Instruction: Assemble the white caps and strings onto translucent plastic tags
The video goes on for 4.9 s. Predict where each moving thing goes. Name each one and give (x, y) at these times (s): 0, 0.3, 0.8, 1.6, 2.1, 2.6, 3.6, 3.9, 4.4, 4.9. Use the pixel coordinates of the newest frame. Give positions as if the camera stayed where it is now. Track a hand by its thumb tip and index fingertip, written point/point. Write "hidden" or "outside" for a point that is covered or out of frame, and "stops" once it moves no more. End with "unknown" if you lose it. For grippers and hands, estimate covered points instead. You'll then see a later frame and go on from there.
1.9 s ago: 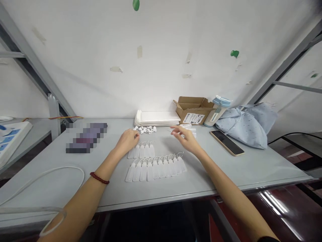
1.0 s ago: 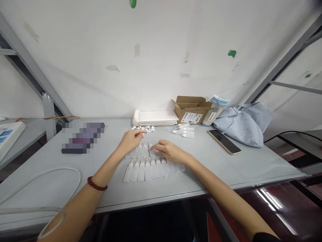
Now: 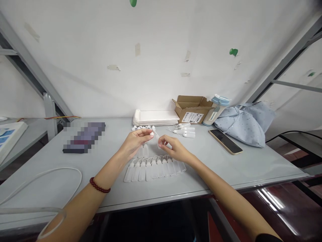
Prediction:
left hand: (154, 136)/(152, 132) (155, 136)/(155, 132) (157, 137)/(157, 134) (156, 134)/(160, 135) (158, 136)/(162, 137) (158, 136)/(161, 139) (157, 132)/(154, 139) (158, 136)/(159, 136) (158, 137)/(157, 141) (159, 140)/(157, 141)
right hand: (160, 145)/(159, 146) (160, 147)/(159, 148) (160, 146)/(160, 148) (163, 142)/(165, 142) (163, 144)/(165, 142) (163, 143)/(166, 143) (163, 138)/(166, 137) (166, 135)/(168, 137) (166, 134)/(167, 137) (165, 136)/(166, 139)

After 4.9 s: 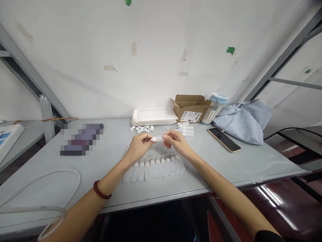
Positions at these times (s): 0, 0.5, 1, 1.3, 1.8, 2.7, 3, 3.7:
translucent plastic dropper bottle: (158, 138) (160, 136) (161, 138) (160, 138) (160, 138) (160, 138) (161, 139) (186, 123)
small white cap: (153, 139) (154, 137) (155, 138) (154, 139) (155, 140) (155, 139) (156, 140) (181, 124)
left hand: (158, 140)/(156, 141) (156, 136)/(156, 143) (158, 138)/(158, 142) (158, 136)/(155, 145) (159, 141)/(158, 143) (159, 140)/(156, 146) (158, 141)/(157, 144) (147, 131)/(147, 130)
right hand: (163, 136)/(165, 138) (163, 137)/(165, 135) (164, 135)/(166, 137) (162, 138)/(163, 136) (164, 137)/(164, 140) (164, 136)/(164, 139) (165, 135)/(166, 140) (187, 122)/(184, 119)

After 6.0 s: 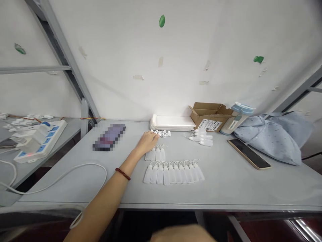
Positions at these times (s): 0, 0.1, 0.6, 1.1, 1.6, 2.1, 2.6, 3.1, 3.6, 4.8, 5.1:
translucent plastic dropper bottle: (163, 155) (163, 155) (164, 155) (172, 146) (174, 144) (171, 144) (171, 141) (170, 141) (172, 142) (172, 143) (173, 141)
small white cap: hidden hidden hidden (159, 139) (166, 139) (167, 139) stops
left hand: (158, 136)/(157, 142) (158, 135)/(157, 142) (157, 138)/(160, 138) (161, 140)/(161, 139) (169, 141)/(167, 139) (170, 140)/(170, 139) (171, 141)/(171, 141) (172, 138)/(170, 144) (173, 141)/(174, 142) (175, 141)/(171, 147) (174, 140)/(171, 144)
right hand: outside (153, 198)/(147, 200) (165, 154)/(162, 158) (173, 146)/(169, 147) (177, 146)/(173, 147) (176, 148)/(175, 149) (173, 144)/(175, 144) (173, 142)/(176, 142) (174, 141)/(177, 142) (173, 143)/(175, 140) (173, 142)/(173, 140)

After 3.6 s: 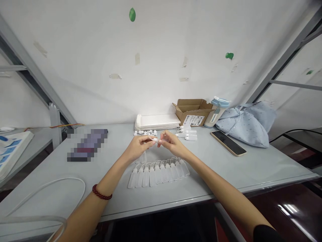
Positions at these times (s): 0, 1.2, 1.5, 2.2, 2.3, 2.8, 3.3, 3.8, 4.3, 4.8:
left hand: (157, 141)/(159, 141) (158, 141)/(156, 146) (157, 140)/(155, 143) (157, 138)/(155, 147) (158, 140)/(155, 147) (157, 137)/(155, 146) (157, 142)/(155, 143) (155, 136)/(154, 145) (156, 140)/(155, 143) (157, 141)/(156, 142)
right hand: (158, 140)/(162, 140) (157, 142)/(160, 139) (158, 141)/(158, 139) (159, 139)/(159, 137) (159, 139)/(159, 138) (160, 138)/(159, 136) (159, 139)/(158, 138) (158, 138)/(161, 143) (159, 137)/(166, 146) (159, 136)/(168, 144)

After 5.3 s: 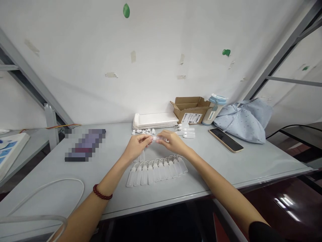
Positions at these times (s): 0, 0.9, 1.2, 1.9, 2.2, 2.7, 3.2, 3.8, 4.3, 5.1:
translucent plastic dropper bottle: (157, 139) (181, 138) (182, 138) (185, 139) stops
translucent plastic dropper bottle: (142, 157) (142, 157) (142, 157) (142, 157) (142, 157) (144, 155) (149, 156) (153, 155) (161, 145) (154, 145)
small white cap: (153, 138) (177, 138) stops
small white cap: hidden hidden hidden (137, 133) (135, 136) (135, 137) (135, 136) (137, 136) (143, 135) (149, 137)
left hand: (154, 137)/(153, 140) (132, 137)/(137, 133) (133, 137)/(138, 133) (134, 137)/(139, 134) (133, 137)/(138, 135) (133, 138)/(138, 135) (133, 137)/(138, 135) (136, 137)/(139, 134) (147, 135)/(145, 133) (149, 138)/(151, 135)
right hand: (157, 140)/(156, 139) (183, 138)/(181, 138) (186, 137)/(182, 136) (154, 152)/(150, 146) (149, 157)/(142, 152) (151, 155)/(144, 153) (152, 153)/(148, 153) (157, 152)/(149, 154) (155, 145)/(152, 141) (157, 150)/(152, 149)

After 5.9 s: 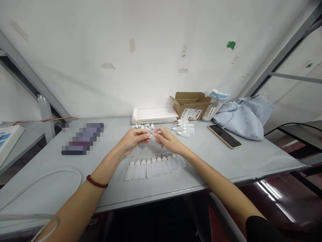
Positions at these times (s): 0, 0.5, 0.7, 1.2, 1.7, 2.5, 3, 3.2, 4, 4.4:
left hand: (152, 136)/(152, 137) (153, 137)/(153, 136) (152, 134)/(152, 135) (152, 135)/(151, 133) (152, 131)/(152, 136) (154, 137)/(153, 134) (152, 133)/(152, 134) (151, 129)/(152, 138) (154, 134)/(152, 139) (154, 131)/(152, 139)

